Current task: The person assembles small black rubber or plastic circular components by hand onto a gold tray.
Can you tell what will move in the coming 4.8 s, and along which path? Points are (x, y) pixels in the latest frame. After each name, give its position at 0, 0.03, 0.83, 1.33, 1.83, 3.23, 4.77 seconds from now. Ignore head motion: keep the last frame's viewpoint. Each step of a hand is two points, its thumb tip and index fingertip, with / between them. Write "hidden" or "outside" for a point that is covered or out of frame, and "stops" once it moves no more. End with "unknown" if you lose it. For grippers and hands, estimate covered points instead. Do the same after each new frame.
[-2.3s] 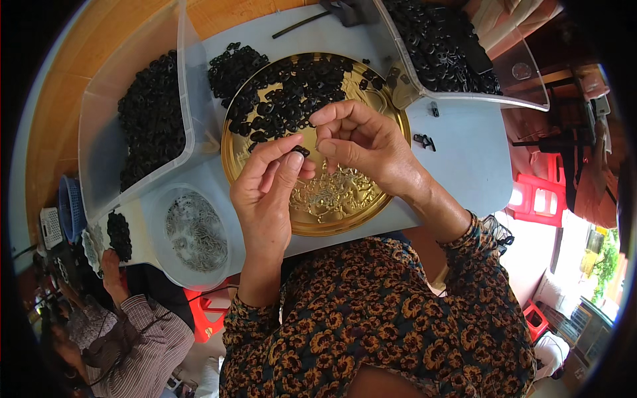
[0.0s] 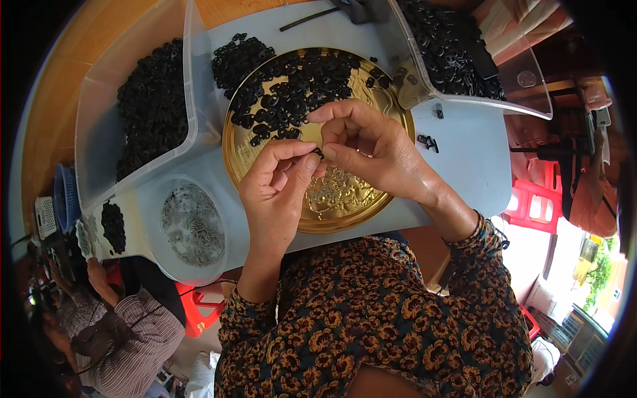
small black plastic buckle base: (317, 153) (317, 153) (330, 180) (322, 183) (281, 177) (289, 166) (301, 149)
left hand: (312, 159)/(310, 147) (313, 159)/(311, 147) (322, 187)/(324, 176) (319, 188)/(318, 180) (278, 182)/(275, 172) (287, 173)/(282, 158) (299, 155)/(295, 145)
right hand: (331, 150)/(315, 120) (331, 150)/(315, 122) (342, 178)/(340, 173) (332, 186)/(330, 182) (310, 146)/(302, 136) (322, 147)/(310, 124) (316, 150)/(311, 135)

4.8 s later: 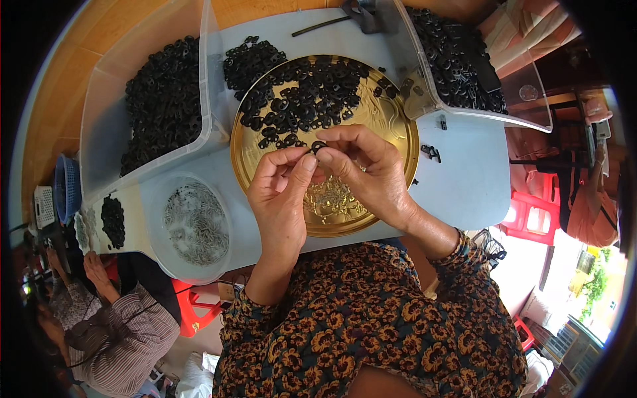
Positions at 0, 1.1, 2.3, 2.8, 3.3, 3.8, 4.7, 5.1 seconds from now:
small black plastic buckle base: (311, 153) (316, 175) (311, 186) (370, 155) hidden hidden hidden hidden
black plastic oval ring: (318, 146) (315, 164) (310, 182) (372, 151) hidden hidden hidden hidden
small black plastic buckle base: hidden hidden (300, 145) (300, 145) (300, 145) (302, 146) (284, 154) (277, 173)
left hand: (308, 159)/(305, 150) (324, 184)/(315, 151) (328, 194)/(310, 170) (347, 198)/(329, 169) (306, 186)/(304, 181) (297, 183)/(295, 178) (287, 163)/(277, 148) (277, 179)/(275, 170)
right hand: (325, 155)/(321, 140) (333, 163)/(327, 158) (327, 177)/(323, 176) (387, 157)/(390, 144) (355, 142)/(349, 132) (309, 145)/(313, 139) (312, 161)/(312, 153) (368, 169)/(369, 166)

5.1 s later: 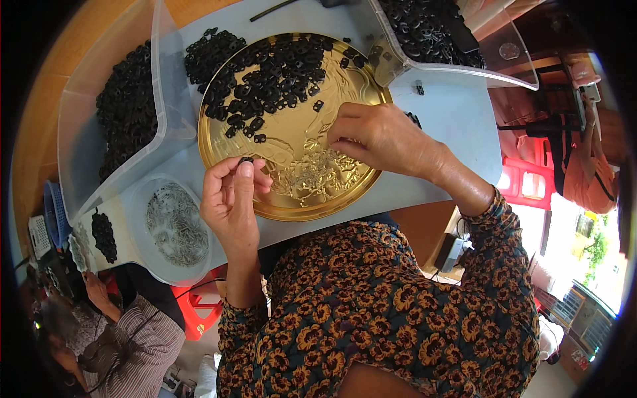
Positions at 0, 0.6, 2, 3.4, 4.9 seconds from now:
small black plastic buckle base: (246, 160) (269, 158) (284, 146) (285, 144) (280, 162)
left hand: (245, 167)/(243, 158) (267, 163)/(266, 152) (287, 154)/(286, 143) (283, 150)/(283, 143) (280, 167)/(281, 161)
right hand: (342, 144)/(343, 141) (328, 140)/(331, 133) (294, 146)/(286, 131) (300, 137)/(304, 133) (292, 159)/(294, 159)

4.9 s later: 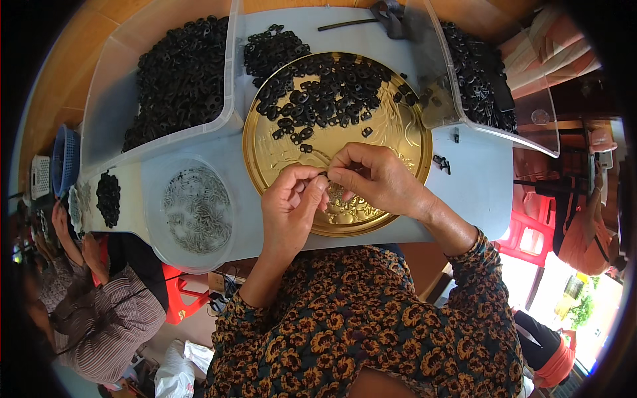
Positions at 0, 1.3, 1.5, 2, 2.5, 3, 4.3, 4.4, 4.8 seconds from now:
small black plastic buckle base: (322, 175) (310, 163) (313, 162) (321, 152) (317, 153) (324, 155) (329, 153) stops
black plastic oval ring: hidden (330, 139) (332, 139) (335, 143) (338, 142) (342, 141) (333, 147) stops
left hand: (322, 180)/(323, 175) (307, 169)/(309, 155) (309, 168)/(312, 154) (318, 159)/(319, 149) (319, 158)/(316, 147) (321, 160)/(323, 149) (327, 156)/(329, 150) stops
right hand: (335, 175)/(336, 175) (339, 148)/(329, 134) (343, 144)/(332, 134) (356, 141)/(339, 141) (347, 147)/(338, 136) (350, 144)/(341, 128) (346, 153)/(340, 142) (347, 154)/(341, 143) (351, 152)/(346, 140)

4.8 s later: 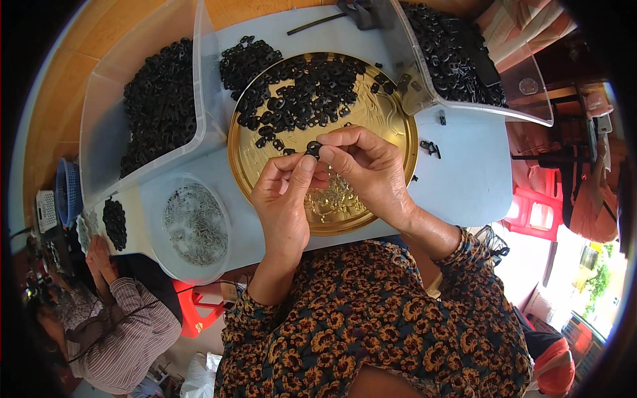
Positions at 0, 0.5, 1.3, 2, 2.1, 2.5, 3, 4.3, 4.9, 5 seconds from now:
small black plastic buckle base: (311, 156) (309, 151) (316, 139) (315, 145) (315, 145) (315, 148) (319, 179) (307, 187) (395, 111) hidden
black plastic oval ring: (314, 148) (312, 143) (321, 131) (316, 135) (315, 135) (313, 141) (316, 169) (304, 184) (396, 108) hidden
left hand: (307, 161)/(309, 157) (307, 158)/(312, 155) (316, 147)/(319, 141) unknown
right hand: (329, 151)/(323, 140) (326, 146)/(322, 135) (324, 141)/(319, 128) (328, 138)/(321, 126) (328, 140)/(319, 127) (329, 137)/(318, 127) (328, 165)/(314, 118) (327, 179)/(305, 135) (410, 120)/(409, 94) (470, 82)/(474, 61)

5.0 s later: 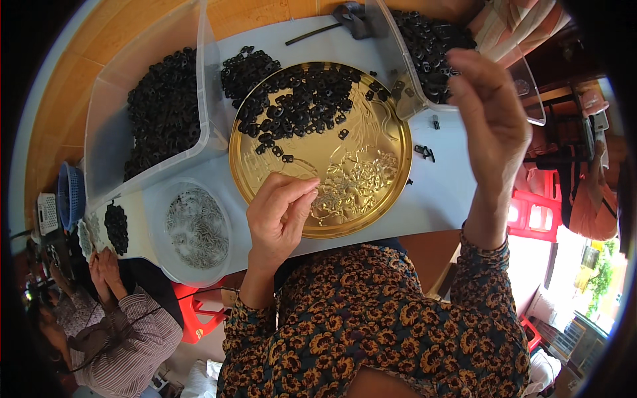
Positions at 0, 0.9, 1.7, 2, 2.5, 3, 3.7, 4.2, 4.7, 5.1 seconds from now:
small black plastic buckle base: (288, 158) (286, 159) (306, 190) (316, 203) (330, 205) (308, 201) (292, 184) (302, 175) (300, 167) (301, 164)
left hand: (317, 193)/(316, 178) (295, 189)/(296, 179) (301, 197)/(298, 183) (310, 208)/(313, 194) (322, 217)/(318, 201) (298, 203)/(304, 195) (285, 187)/(289, 178) (294, 179)/(297, 167) (298, 172)/(299, 159) (301, 173)/(297, 159)
right hand: (458, 85)/(460, 64) (301, 155)/(302, 147) (315, 190)/(309, 185) (326, 209)/(322, 201) (339, 211)/(338, 210) (335, 193)/(333, 188) (335, 155)/(338, 152) (318, 167)/(321, 163) (324, 160)/(315, 152) (318, 163)/(309, 148)

